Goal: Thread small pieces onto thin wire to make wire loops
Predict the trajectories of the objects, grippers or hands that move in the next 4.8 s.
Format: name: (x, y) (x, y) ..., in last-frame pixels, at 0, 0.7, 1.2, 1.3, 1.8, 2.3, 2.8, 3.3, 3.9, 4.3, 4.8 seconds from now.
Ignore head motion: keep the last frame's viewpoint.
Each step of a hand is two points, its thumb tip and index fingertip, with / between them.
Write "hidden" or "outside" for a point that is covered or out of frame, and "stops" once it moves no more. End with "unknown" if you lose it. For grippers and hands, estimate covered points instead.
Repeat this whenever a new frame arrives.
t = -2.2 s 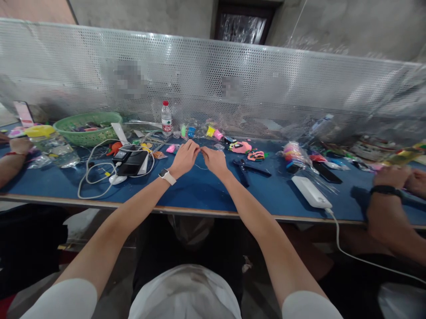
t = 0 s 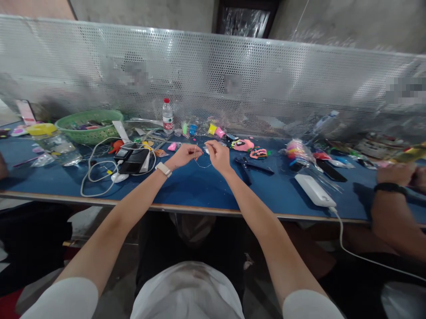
left hand: (204, 154)/(201, 156) (202, 154)/(206, 146) (205, 155)/(207, 156) (205, 157)/(208, 156) (196, 143)/(197, 145) (192, 146)/(193, 148) (200, 155)/(198, 158) (199, 152)/(202, 147) (202, 155)/(203, 158) (202, 148)/(203, 151) (198, 144)/(198, 147)
right hand: (206, 143)/(203, 146) (208, 141)/(205, 146) (208, 143)/(205, 145) (208, 144)/(205, 146) (203, 147)/(200, 148) (203, 145)/(199, 148) (209, 141)/(207, 145) (207, 142)/(204, 147) (205, 146)/(202, 149) (206, 148)/(204, 149) (201, 151)/(201, 153)

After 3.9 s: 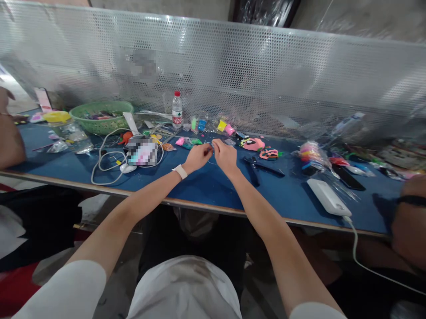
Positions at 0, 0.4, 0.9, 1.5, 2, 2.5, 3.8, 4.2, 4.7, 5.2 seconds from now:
left hand: (210, 151)/(211, 154) (211, 145)/(212, 147) (207, 139)/(207, 143) (204, 143)/(209, 144) (210, 148)/(213, 151) (215, 154)/(213, 154) (208, 143)/(206, 148) (208, 149)/(211, 145) (211, 149)/(210, 153) (205, 141)/(206, 144)
right hand: (214, 142)/(211, 145) (215, 145)/(213, 146) (210, 147)/(209, 150) (215, 141)/(214, 144) (218, 138)/(216, 143) (215, 139)/(213, 143) (222, 136)/(219, 140) (217, 139)/(215, 144) (216, 139)/(214, 142) (211, 146)/(209, 147)

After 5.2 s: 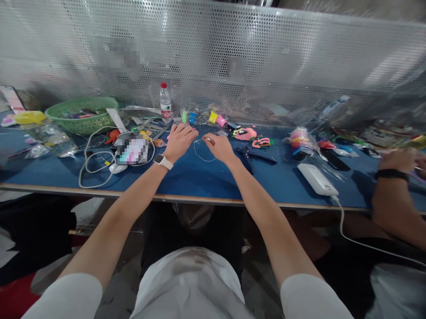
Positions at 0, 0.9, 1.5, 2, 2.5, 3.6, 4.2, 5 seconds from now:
thin wire with small beads: (201, 159) (204, 169) (206, 162) (206, 155) (207, 154) (207, 157) (201, 157) (202, 158)
left hand: (197, 134)/(198, 137) (199, 139)/(200, 142) (207, 142)/(205, 147) (199, 139)/(202, 136) (201, 141)/(203, 135) (209, 148)/(206, 146) (197, 133)/(207, 129) (201, 137)/(200, 142)
right hand: (203, 139)/(201, 141) (203, 141)/(202, 144) (207, 132)/(206, 136) (211, 128)/(209, 135) (211, 127)/(209, 135) (210, 132)/(208, 134) (206, 135)/(204, 136) (204, 135)/(202, 139)

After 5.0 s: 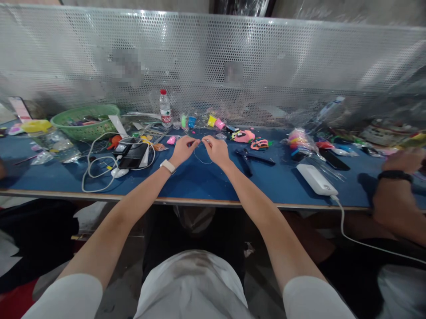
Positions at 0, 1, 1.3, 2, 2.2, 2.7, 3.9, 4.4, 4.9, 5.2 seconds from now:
left hand: (200, 140)/(199, 145) (198, 140)/(197, 126) (200, 143)/(197, 126) (204, 149)/(201, 132) (203, 147)/(200, 138) (201, 139)/(197, 141) (199, 142)/(205, 138) (198, 140)/(202, 136) (201, 140)/(199, 134) (199, 140)/(198, 135)
right hand: (202, 139)/(201, 142) (206, 136)/(203, 139) (211, 132)/(208, 137) (203, 137)/(201, 140) (202, 138)/(200, 139) (203, 138)/(199, 140) (206, 132)/(205, 140) (201, 136)/(200, 142) stops

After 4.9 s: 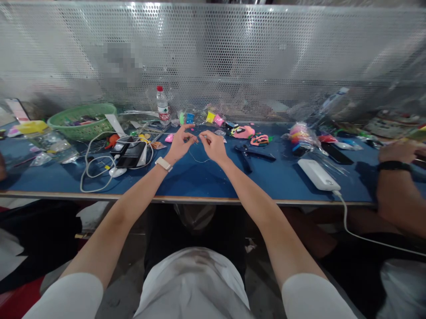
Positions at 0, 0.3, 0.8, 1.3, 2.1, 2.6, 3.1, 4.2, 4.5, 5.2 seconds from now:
left hand: (198, 137)/(197, 131) (197, 138)/(195, 132) (196, 143)/(196, 136) (200, 139)/(196, 135) (194, 133)/(194, 132) (194, 137)/(194, 134) (191, 132)/(189, 135) (200, 141)/(202, 138) (197, 138)/(198, 139) (200, 140)/(197, 141)
right hand: (199, 134)/(198, 140) (200, 132)/(199, 138) (198, 134)/(197, 140) (199, 134)/(198, 139) (200, 133)/(199, 139) (196, 137)/(196, 141) (198, 135)/(197, 139) (206, 128)/(205, 133) (203, 129)/(202, 134) (203, 131)/(201, 135)

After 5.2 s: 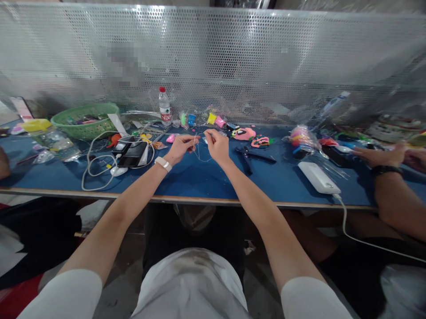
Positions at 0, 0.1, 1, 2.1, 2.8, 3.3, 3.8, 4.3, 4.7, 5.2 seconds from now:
left hand: (201, 141)/(198, 142) (200, 139)/(197, 138) (199, 148)/(197, 131) (196, 137)/(192, 139) (197, 139)/(199, 140) (197, 141)/(200, 136) (201, 142)/(199, 140) (199, 139)/(198, 137) (199, 146)/(196, 136) (199, 135)/(193, 139)
right hand: (205, 132)/(202, 136) (206, 131)/(203, 136) (204, 137)/(202, 138) (198, 140)/(195, 142) (201, 134)/(200, 141) (200, 135)/(198, 142) (201, 137)/(198, 140) (202, 134)/(200, 139) (202, 135)/(201, 140) (201, 138)/(198, 140)

